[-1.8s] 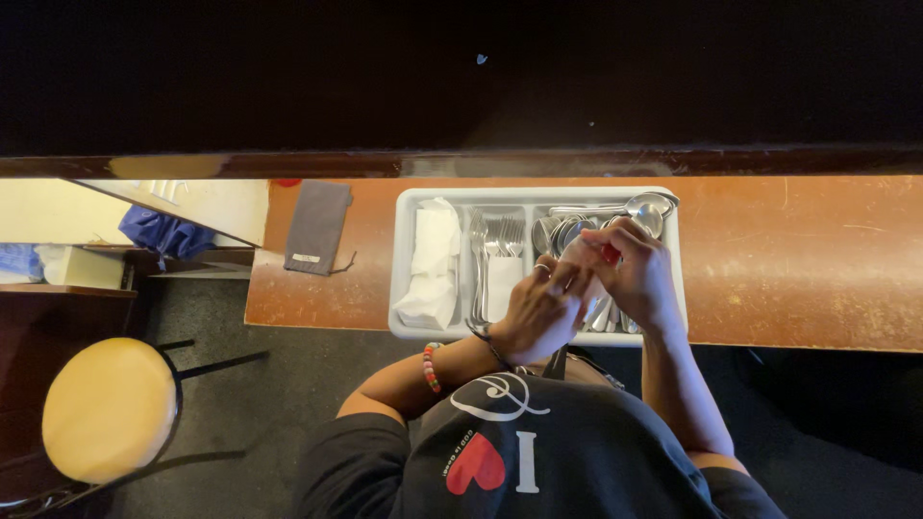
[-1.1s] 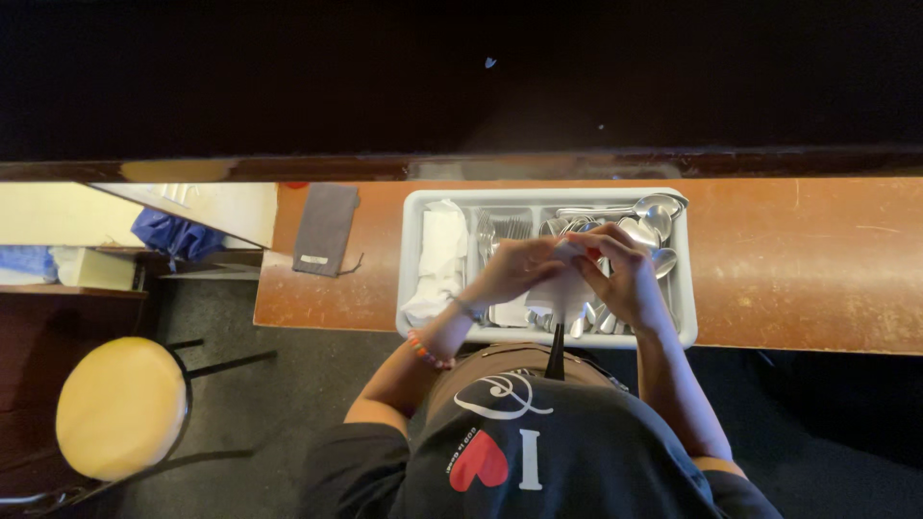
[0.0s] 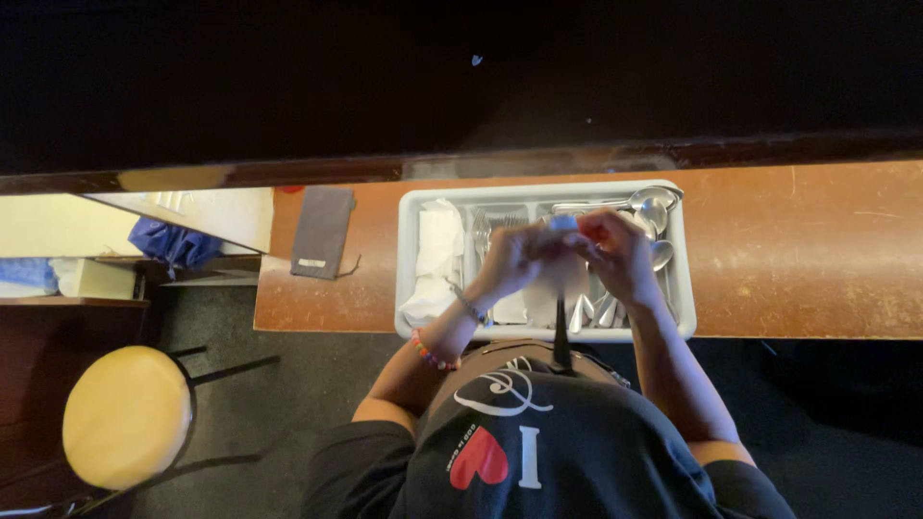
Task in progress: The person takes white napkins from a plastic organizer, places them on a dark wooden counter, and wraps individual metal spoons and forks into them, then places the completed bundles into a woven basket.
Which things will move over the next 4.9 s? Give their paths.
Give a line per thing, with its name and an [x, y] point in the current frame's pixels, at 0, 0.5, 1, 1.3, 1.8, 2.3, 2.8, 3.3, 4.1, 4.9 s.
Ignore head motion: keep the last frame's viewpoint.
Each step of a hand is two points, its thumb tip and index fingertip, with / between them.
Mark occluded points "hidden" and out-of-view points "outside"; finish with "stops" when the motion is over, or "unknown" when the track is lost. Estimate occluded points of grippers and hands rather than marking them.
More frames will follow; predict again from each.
metal spoon and fork set: [561, 323] [535, 250] [589, 261] [594, 239] [546, 272] [464, 273] [433, 284] [414, 319] [445, 319] [443, 321]
white paper napkin: [560, 257] [532, 228] [501, 217] [493, 217] [494, 227] [416, 241] [377, 243] [336, 274] [357, 280] [368, 258]
left hand: [561, 248]/[561, 246] [538, 228]/[530, 217] [514, 217]/[512, 195] [509, 217]/[505, 200] [505, 230]/[510, 216] [434, 233]/[429, 228] [410, 236]/[404, 240] [367, 290]/[371, 302] [411, 276]/[404, 302] [408, 281]/[404, 303]
right hand: [570, 244]/[575, 240] [547, 233]/[556, 233] [513, 263]/[514, 243] [531, 245]/[521, 220] [524, 237]/[527, 241] [481, 301]/[484, 305] [456, 306]/[456, 309] [455, 317]/[453, 344] [465, 319]/[460, 339] [464, 314]/[465, 337]

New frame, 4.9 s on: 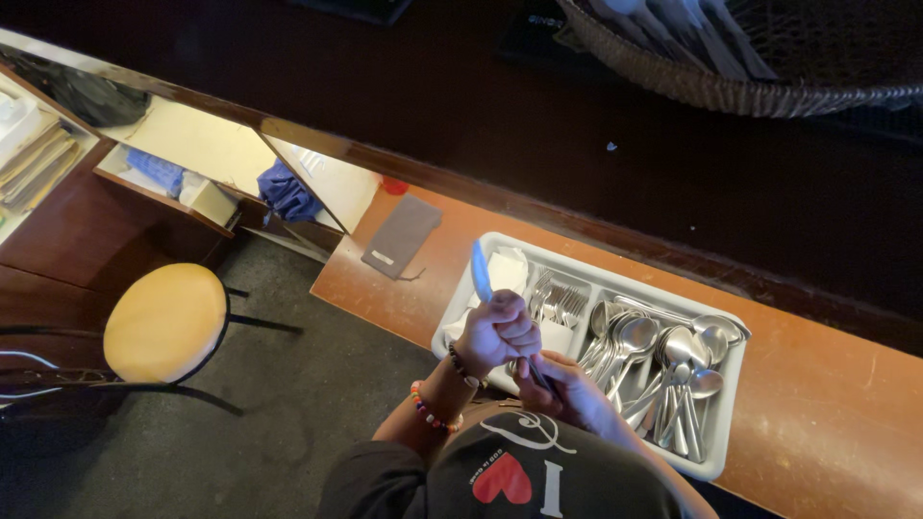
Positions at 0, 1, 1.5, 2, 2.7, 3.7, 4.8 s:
metal spoon and fork set: [522, 353] [720, 48] hidden hidden hidden hidden hidden
white paper napkin: [480, 270] outside hidden hidden hidden hidden hidden
small stack of folded white napkins: [508, 271] [508, 271] [508, 271] [508, 271] [508, 271] [519, 266] [561, 291]
left hand: [510, 304]/[494, 322] [693, 144]/[686, 90] [663, 228]/[662, 198] [547, 293]/[556, 284] [513, 269]/[504, 269] [527, 281]/[517, 284] [541, 283]/[572, 284]
right hand: [541, 356]/[533, 377] [765, 45]/[766, 47] unknown

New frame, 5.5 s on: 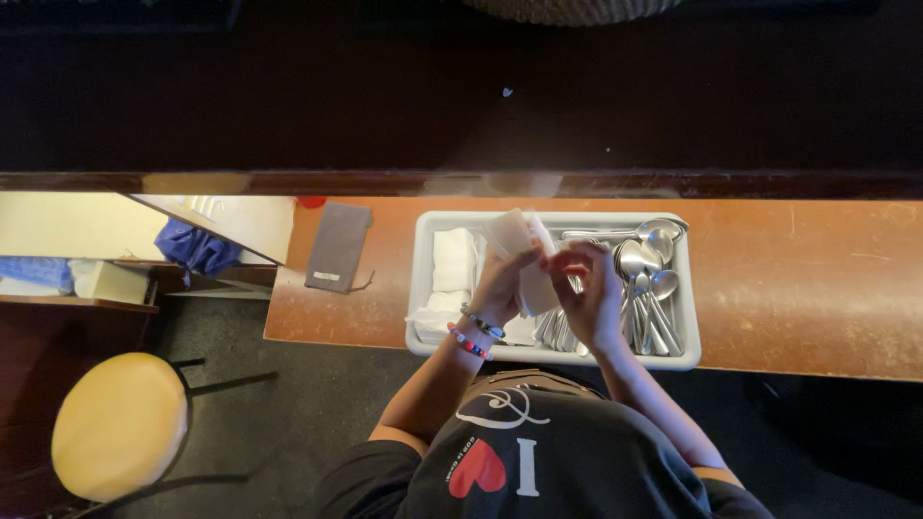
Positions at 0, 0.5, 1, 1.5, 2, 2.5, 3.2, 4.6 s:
small stack of folded white napkins: [519, 252] [509, 264] [507, 265] [506, 271] [512, 254] [551, 217] [586, 130] [531, 118]
creased white paper napkin: hidden [550, 251] [546, 253] [542, 255] [549, 242] [587, 222] [622, 154] [618, 135]
left hand: [538, 251]/[534, 239] [542, 266]/[543, 259] [540, 269]/[536, 240] [544, 273]/[520, 225] [547, 262]/[528, 220] [575, 224]/[570, 175] [609, 135]/[604, 88] [550, 111]/[529, 79]
right hand: [550, 270]/[572, 247] [562, 280]/[562, 266] [561, 278]/[559, 265] [561, 279]/[562, 268] [571, 272]/[561, 259] [609, 234]/[627, 208] [645, 140]/[683, 105] [674, 101]/[691, 78]

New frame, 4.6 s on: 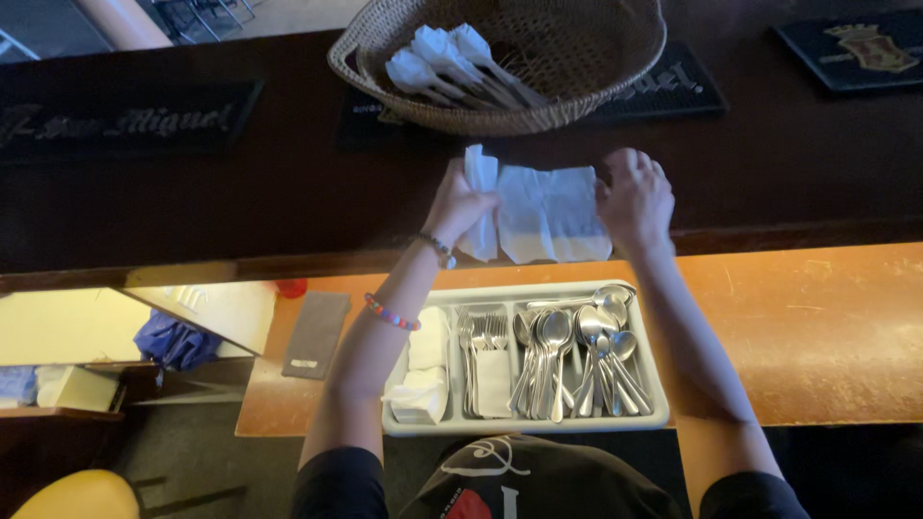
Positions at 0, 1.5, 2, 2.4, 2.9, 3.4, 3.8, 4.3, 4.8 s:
small stack of folded white napkins: [480, 202] [479, 303] [474, 297] [423, 197] [400, 193] stops
creased white paper napkin: [552, 213] [557, 191] stops
white paper napkin: hidden hidden [508, 343] [562, 270] [569, 269] [538, 275] [532, 279] [542, 285] [551, 273]
left hand: [498, 197]/[479, 173] [504, 332]/[488, 266] [505, 322]/[497, 282] [456, 216]/[437, 182] [522, 252]/[527, 238] [514, 273]/[512, 270] [526, 285]/[536, 289] [542, 269]/[548, 269] [553, 262]/[557, 262]
right hand: [594, 186]/[604, 169] [504, 346]/[498, 335] [509, 324]/[509, 322] [594, 266]/[601, 271] [590, 274]/[600, 282] [574, 276]/[580, 268] [550, 299]/[547, 277] [570, 275]/[562, 268] [567, 275]/[564, 260]

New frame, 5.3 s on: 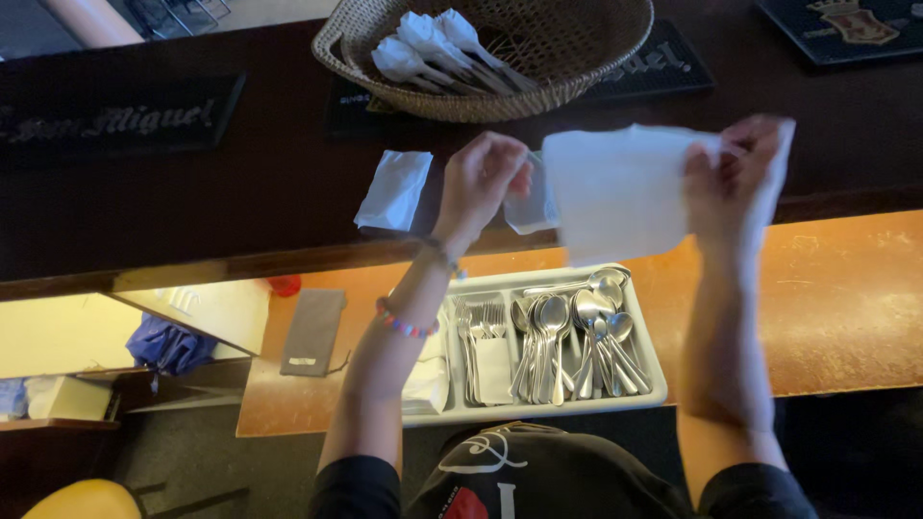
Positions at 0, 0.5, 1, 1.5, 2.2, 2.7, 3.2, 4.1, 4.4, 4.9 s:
white paper napkin: [623, 192] [671, 170] [526, 157] [558, 186] [557, 198] [555, 212] stops
white paper napkin: hidden hidden hidden hidden hidden hidden hidden [516, 176] [520, 190] [565, 174]
left hand: [521, 159]/[520, 161] [557, 200]/[556, 171] [550, 271]/[555, 220] [533, 280]/[527, 222] [521, 232]/[519, 214] [430, 182]/[411, 173] [399, 178]/[394, 182] [541, 193]/[530, 179] [516, 189]/[504, 164] [513, 178]/[509, 173]
right hand: [698, 144]/[731, 136] [677, 116]/[682, 89] [578, 158]/[571, 130] [599, 194]/[588, 171] [598, 194]/[596, 167] [536, 225]/[547, 176] [509, 273]/[506, 210] [541, 189]/[526, 189] [554, 181]/[535, 181] [595, 171]/[607, 176]

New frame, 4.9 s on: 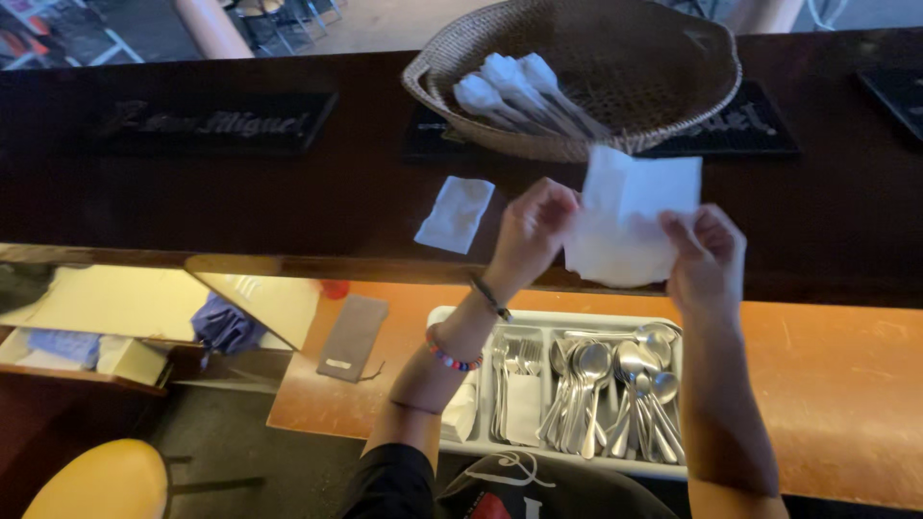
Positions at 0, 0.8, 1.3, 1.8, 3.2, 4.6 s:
white paper napkin: [633, 218] [640, 230] [642, 232] [660, 210] [638, 232] [648, 224]
left hand: [581, 215]/[578, 210] [585, 241]/[597, 199] [569, 237]/[585, 202] [594, 243]/[585, 222] [594, 255]/[585, 216] [649, 245]/[630, 184]
right hand: [663, 219]/[676, 225] [685, 226]/[675, 222] [689, 222]/[679, 221] [681, 194]/[676, 181] [667, 245]/[667, 218] [732, 251]/[756, 235]

